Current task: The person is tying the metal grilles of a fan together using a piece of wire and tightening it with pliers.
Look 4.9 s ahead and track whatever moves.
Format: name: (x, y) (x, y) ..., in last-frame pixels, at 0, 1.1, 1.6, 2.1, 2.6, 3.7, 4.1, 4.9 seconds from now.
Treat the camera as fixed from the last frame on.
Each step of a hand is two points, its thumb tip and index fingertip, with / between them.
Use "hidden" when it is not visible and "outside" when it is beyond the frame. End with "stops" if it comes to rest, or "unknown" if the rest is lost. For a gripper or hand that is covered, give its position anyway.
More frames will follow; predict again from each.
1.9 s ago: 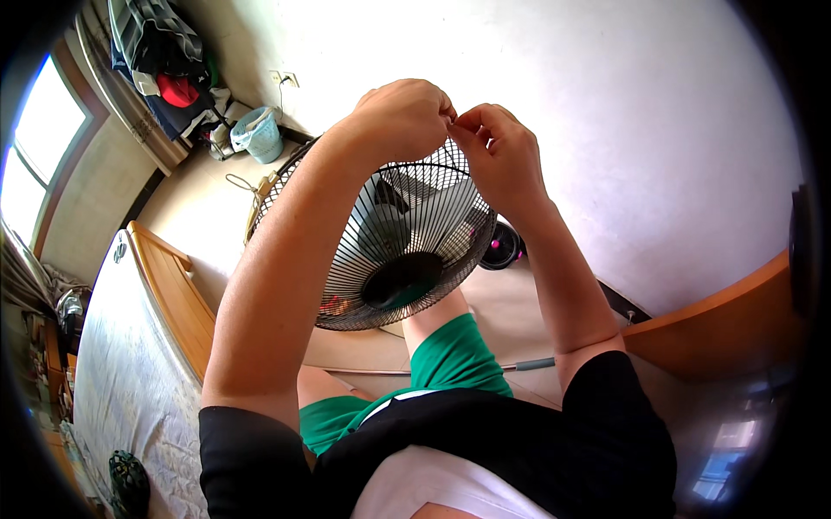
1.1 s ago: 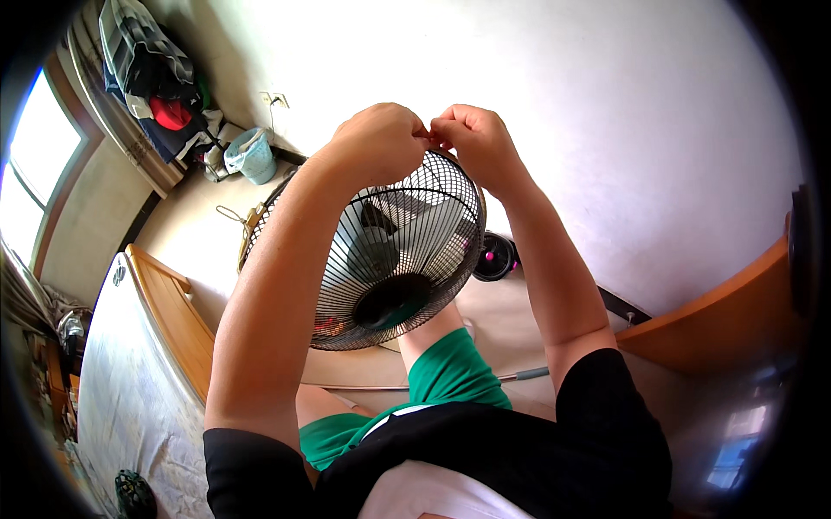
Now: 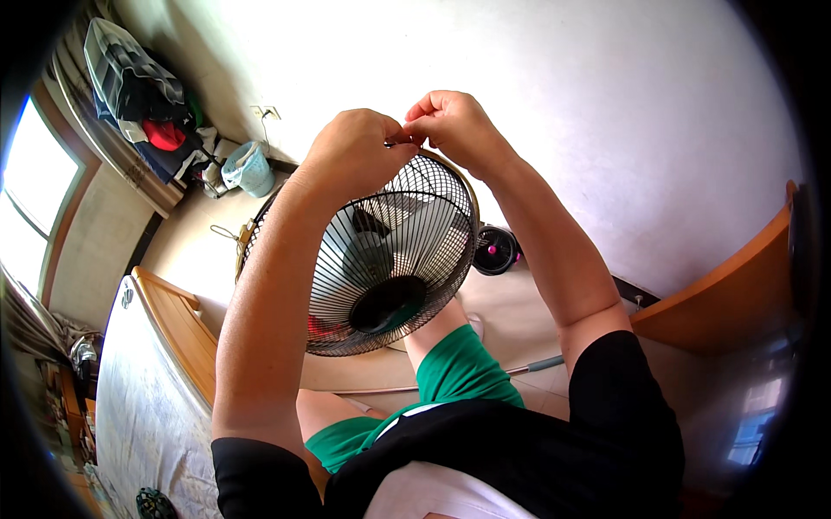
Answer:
short thin wire tie: (397, 140) (408, 141) (411, 143) (415, 139) (412, 138) (407, 140) (408, 141) (412, 147)
left hand: (412, 147)/(403, 144) (406, 151)/(398, 145) (409, 145)/(393, 134) (409, 144)/(399, 137) (405, 141)/(399, 137) (400, 134)/(395, 132) (410, 134)/(401, 140) (408, 134)/(403, 144)
right hand: (409, 124)/(410, 124) (409, 142)/(412, 136) (414, 140)/(420, 139) (426, 143)/(420, 137) (418, 144)/(413, 135) (415, 144)/(416, 139) (417, 142)/(418, 137) (419, 151)/(426, 148)

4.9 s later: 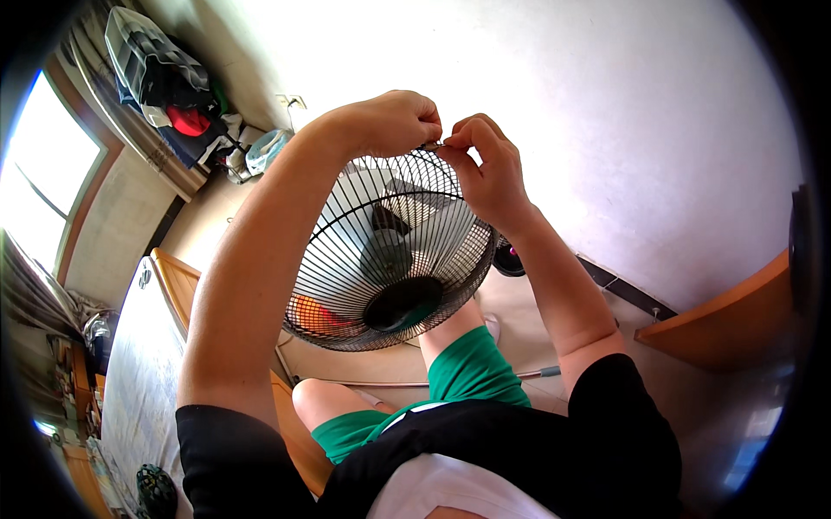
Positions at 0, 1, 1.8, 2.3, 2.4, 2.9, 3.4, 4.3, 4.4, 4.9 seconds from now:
short thin wire tie: (438, 144) (441, 137) (422, 144) (421, 147) (422, 145) (423, 145) (465, 155) stops
left hand: (433, 131)/(428, 141) (438, 131)/(429, 140) (415, 147)/(403, 144) (411, 142)/(402, 149) (411, 143)/(402, 147) (413, 145)/(404, 146) (420, 143)/(405, 147) (252, 316)/(218, 276) (251, 329)/(245, 293) (280, 318)/(316, 289)
right hand: (444, 149)/(451, 146) (443, 142)/(431, 135) (444, 141)/(430, 136) (437, 146)/(441, 143) (434, 144)/(440, 141) (440, 131)/(444, 143) (474, 119)/(461, 138) (533, 154)/(498, 160) (542, 171)/(511, 174) (534, 195)/(483, 197)

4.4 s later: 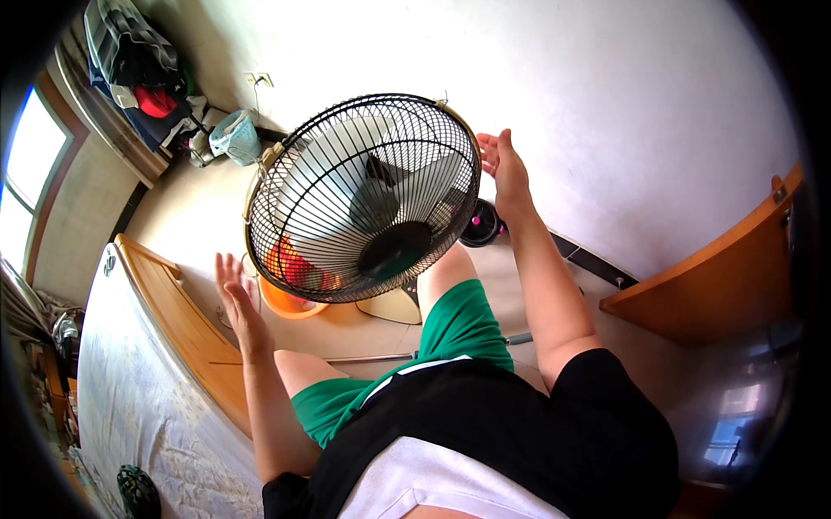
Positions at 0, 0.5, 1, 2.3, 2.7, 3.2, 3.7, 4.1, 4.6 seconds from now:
pedestal fan with black wire grille: (364, 199) (364, 197) (367, 194) (372, 193) (385, 185) (386, 182) (383, 183) (375, 186) (365, 184)
left hand: (225, 283)/(218, 253) (251, 283)/(286, 253) (267, 265)/(290, 242) (299, 295)/(299, 275) (342, 296)/(332, 278) (346, 296)/(335, 277) (359, 301)/(331, 276) (356, 300)/(332, 278) (358, 312)/(328, 291)
right hand: (506, 130)/(476, 136) (498, 156)/(449, 160) (495, 151)/(447, 158) (500, 155)/(452, 160) (475, 218)/(463, 207) (473, 215)/(468, 207) (483, 218)/(463, 202) (488, 205)/(459, 202) (484, 198)/(458, 193)

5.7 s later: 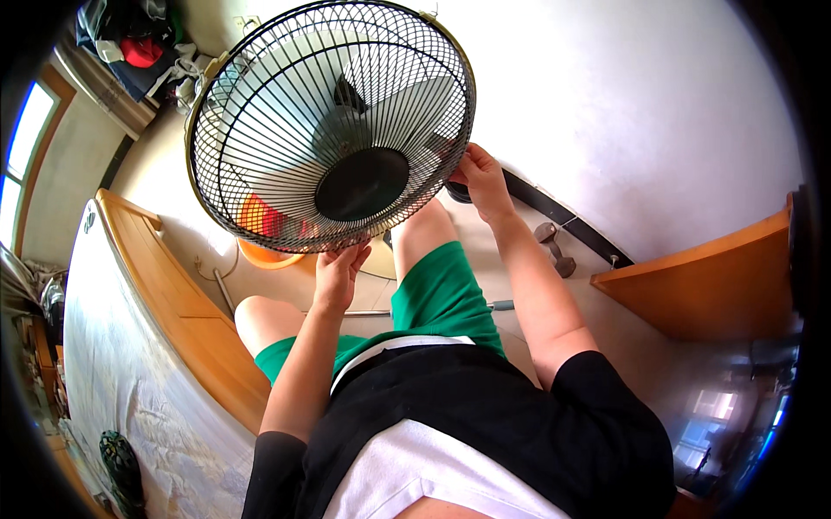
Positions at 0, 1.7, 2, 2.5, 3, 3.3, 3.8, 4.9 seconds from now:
pedestal fan with black wire grille: (331, 126) (305, 136) (306, 142) (303, 144) (302, 146) (304, 145) (299, 148) (308, 134)
left hand: (354, 244)/(355, 230) (209, 134)/(201, 106) (221, 111)/(230, 90) (234, 114)/(230, 93) (228, 97)/(228, 78) (235, 80)/(243, 76) (233, 79)/(242, 76) (222, 71)/(230, 63)
right hand: (459, 150)/(445, 140) (226, 83)/(231, 42) (219, 78)/(232, 76) (219, 63)/(241, 64) (213, 64)/(233, 66) (206, 68)/(232, 71) (200, 64)/(217, 69) (191, 46)/(202, 48)

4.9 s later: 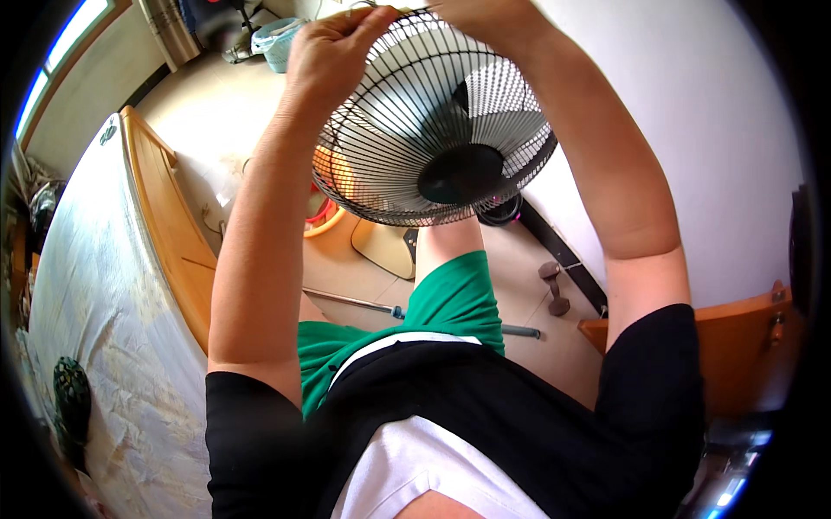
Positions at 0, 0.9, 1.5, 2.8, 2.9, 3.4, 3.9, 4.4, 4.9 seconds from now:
pedestal fan with black wire grille: (435, 114) (441, 116) (439, 113) (416, 121) (420, 120) (448, 118) (458, 110) (458, 112) (449, 112)
left hand: (375, 20)/(377, 17) (372, 3)/(374, 7) outside/(379, 3) (368, 225)/(364, 211) (368, 224)/(364, 211) (381, 219)/(368, 195) (385, 209)/(374, 192) (397, 224)/(367, 179) (394, 205)/(364, 176)
right hand: outside (444, 225)/(441, 200) (451, 212)/(436, 204) (468, 208)/(450, 199) (474, 212)/(462, 195) (549, 176)/(508, 164) (560, 169)/(516, 160) (559, 167)/(523, 157) (553, 168)/(513, 161)

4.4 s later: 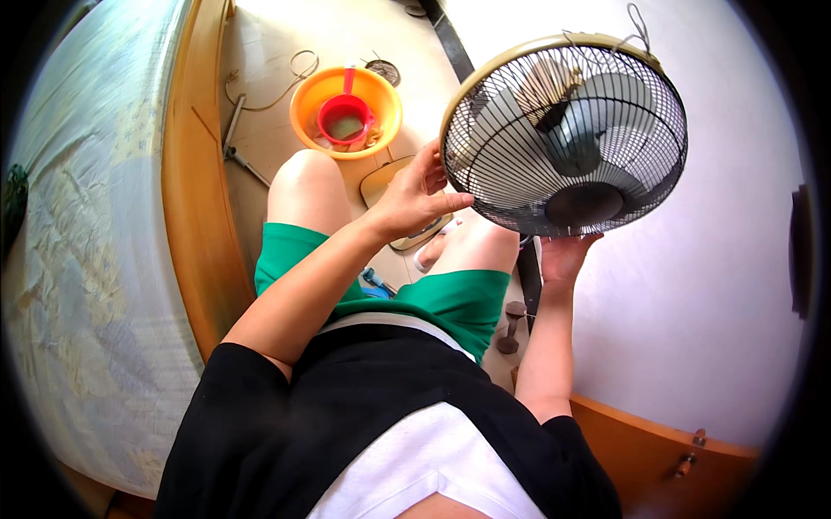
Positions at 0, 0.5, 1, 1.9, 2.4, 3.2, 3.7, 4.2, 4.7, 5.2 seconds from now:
pedestal fan with black wire grille: (565, 136) (557, 130) (546, 111) (543, 111) (533, 110) (522, 116) (531, 119) (570, 129) stops
left hand: (473, 200)/(459, 140) (473, 179)/(454, 135) (447, 157)/(441, 123) (439, 159)/(437, 126) (429, 177)/(429, 150) (442, 202)/(448, 174) outside outside outside (609, 64)/(578, 33)
right hand: (605, 231)/(575, 203) (598, 229)/(566, 201) (585, 215)/(553, 192) (579, 217)/(547, 194) (563, 222)/(555, 201) (525, 229)/(528, 208) (649, 220)/(620, 177) (659, 164)/(617, 137) (652, 152)/(613, 131) (648, 149)/(618, 136)

